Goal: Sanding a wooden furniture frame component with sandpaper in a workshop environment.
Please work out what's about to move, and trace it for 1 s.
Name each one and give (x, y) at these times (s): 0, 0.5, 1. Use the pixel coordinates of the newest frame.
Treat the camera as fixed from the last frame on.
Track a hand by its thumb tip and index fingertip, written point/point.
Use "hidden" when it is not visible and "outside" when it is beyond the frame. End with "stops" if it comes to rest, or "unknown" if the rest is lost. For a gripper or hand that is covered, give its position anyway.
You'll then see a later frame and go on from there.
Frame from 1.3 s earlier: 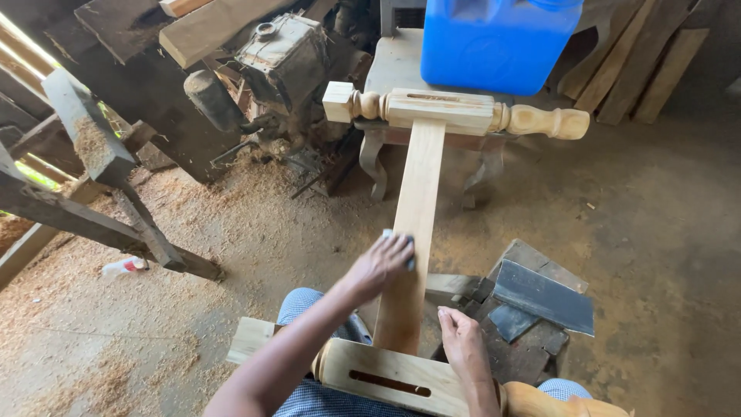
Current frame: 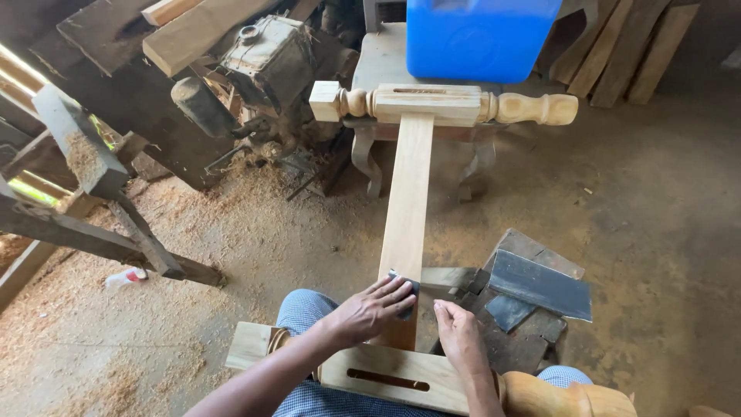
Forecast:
small dark piece of sandpaper: (405, 290) (424, 192) (414, 221)
left hand: (389, 309)/(416, 290) (413, 203)/(430, 188) (410, 229)/(421, 214)

